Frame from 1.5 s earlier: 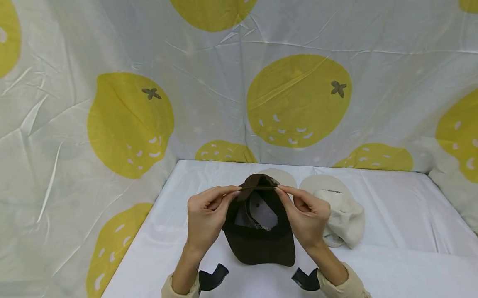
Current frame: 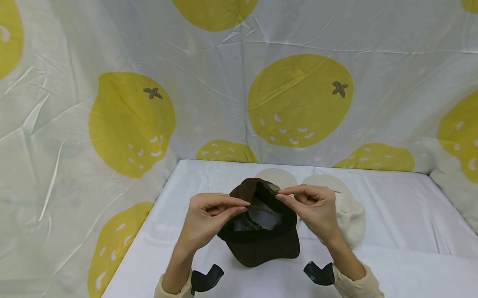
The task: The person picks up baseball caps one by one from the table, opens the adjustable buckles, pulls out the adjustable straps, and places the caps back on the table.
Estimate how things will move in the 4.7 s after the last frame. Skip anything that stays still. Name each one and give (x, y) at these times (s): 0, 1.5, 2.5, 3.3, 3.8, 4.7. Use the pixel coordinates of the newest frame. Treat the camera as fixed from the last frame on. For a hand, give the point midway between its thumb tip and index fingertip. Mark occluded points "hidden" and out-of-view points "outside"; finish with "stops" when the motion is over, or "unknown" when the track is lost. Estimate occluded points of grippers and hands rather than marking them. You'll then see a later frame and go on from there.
dark brown baseball cap: (258, 222) (263, 224) (260, 231) stops
left hand: (239, 210) (232, 195) (238, 197) (241, 200) stops
right hand: (276, 197) (289, 232) (299, 252) (300, 260) (299, 262) (284, 237)

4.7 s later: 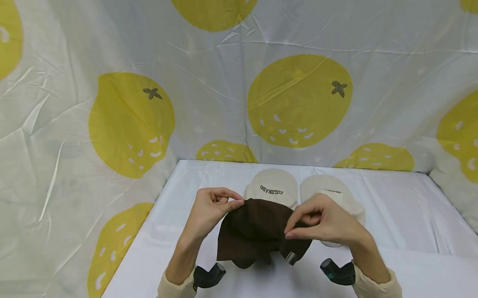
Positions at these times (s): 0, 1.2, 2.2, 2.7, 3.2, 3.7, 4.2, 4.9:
dark brown baseball cap: (260, 232) (259, 237) (257, 237) (253, 236) (236, 227) (222, 205) (222, 181) (220, 168)
left hand: (238, 203) (242, 207) (240, 209) (237, 209) (221, 202) (210, 182) (212, 159) (209, 148)
right hand: (284, 237) (256, 210) (255, 211) (250, 211) (234, 204) (219, 183) (220, 160) (218, 149)

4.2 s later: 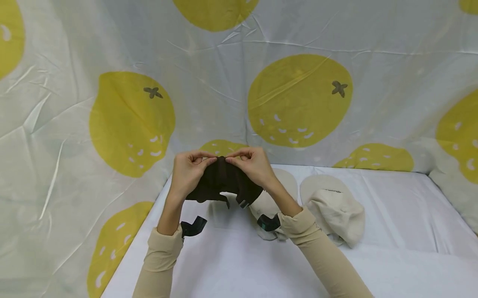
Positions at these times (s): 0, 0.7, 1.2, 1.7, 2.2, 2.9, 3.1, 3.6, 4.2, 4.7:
dark brown baseball cap: (223, 180) (220, 167) (219, 173) (215, 186) (216, 192) (217, 195) stops
left hand: (212, 158) (209, 147) (207, 154) (202, 168) (201, 181) (199, 194) (199, 198) (200, 197) (221, 193) (244, 197)
right hand: (221, 160) (218, 148) (215, 154) (211, 168) (209, 181) (207, 194) (207, 198) (212, 195) (233, 190) (254, 189)

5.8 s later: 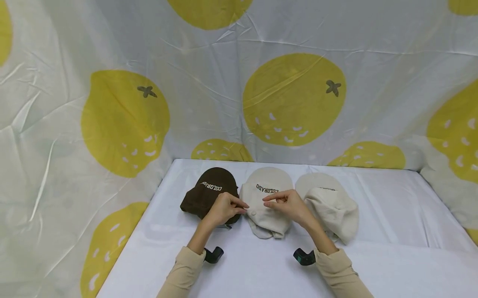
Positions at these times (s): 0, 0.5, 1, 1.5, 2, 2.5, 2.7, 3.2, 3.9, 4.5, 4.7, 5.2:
cream baseball cap: (267, 201) (267, 201) (267, 201) (267, 202) (268, 202) (269, 203) (269, 204) (268, 209) (270, 218) (269, 226) stops
left hand: (243, 211) (243, 213) (244, 213) (245, 213) (247, 206) (249, 201) (251, 199) (252, 193) stops
right hand: (260, 203) (257, 211) (258, 214) (258, 214) (261, 205) (265, 201) (266, 199) (269, 195) (276, 192) (277, 196) stops

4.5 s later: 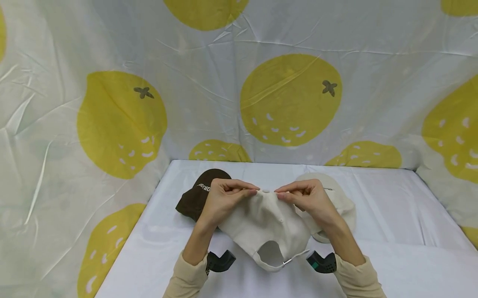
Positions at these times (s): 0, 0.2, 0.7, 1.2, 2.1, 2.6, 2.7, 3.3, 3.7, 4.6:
cream baseball cap: (266, 226) (265, 227) (265, 226) (260, 216) (255, 211) (255, 211) (255, 211) (259, 213) (262, 213) (264, 209)
left hand: (252, 191) (252, 192) (251, 190) (245, 184) (241, 182) (241, 181) (241, 181) (243, 183) (246, 185) (250, 187)
right hand: (274, 196) (273, 196) (275, 195) (274, 204) (270, 207) (270, 207) (270, 207) (273, 203) (276, 198) (276, 190)

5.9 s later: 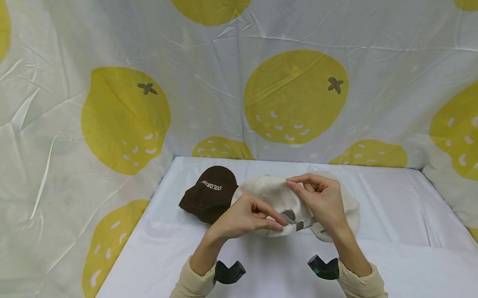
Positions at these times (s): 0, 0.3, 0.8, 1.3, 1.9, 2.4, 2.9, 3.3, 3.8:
cream baseball cap: (271, 203) (271, 203) (270, 202) (268, 202) (265, 199) (262, 197) (258, 195) stops
left hand: (279, 227) (280, 230) (277, 221) (272, 216) (265, 204) (254, 193) (245, 186) (242, 183) (240, 182)
right hand: (284, 185) (284, 185) (284, 184) (283, 183) (283, 179) (283, 183) (278, 191) (274, 197) (270, 200)

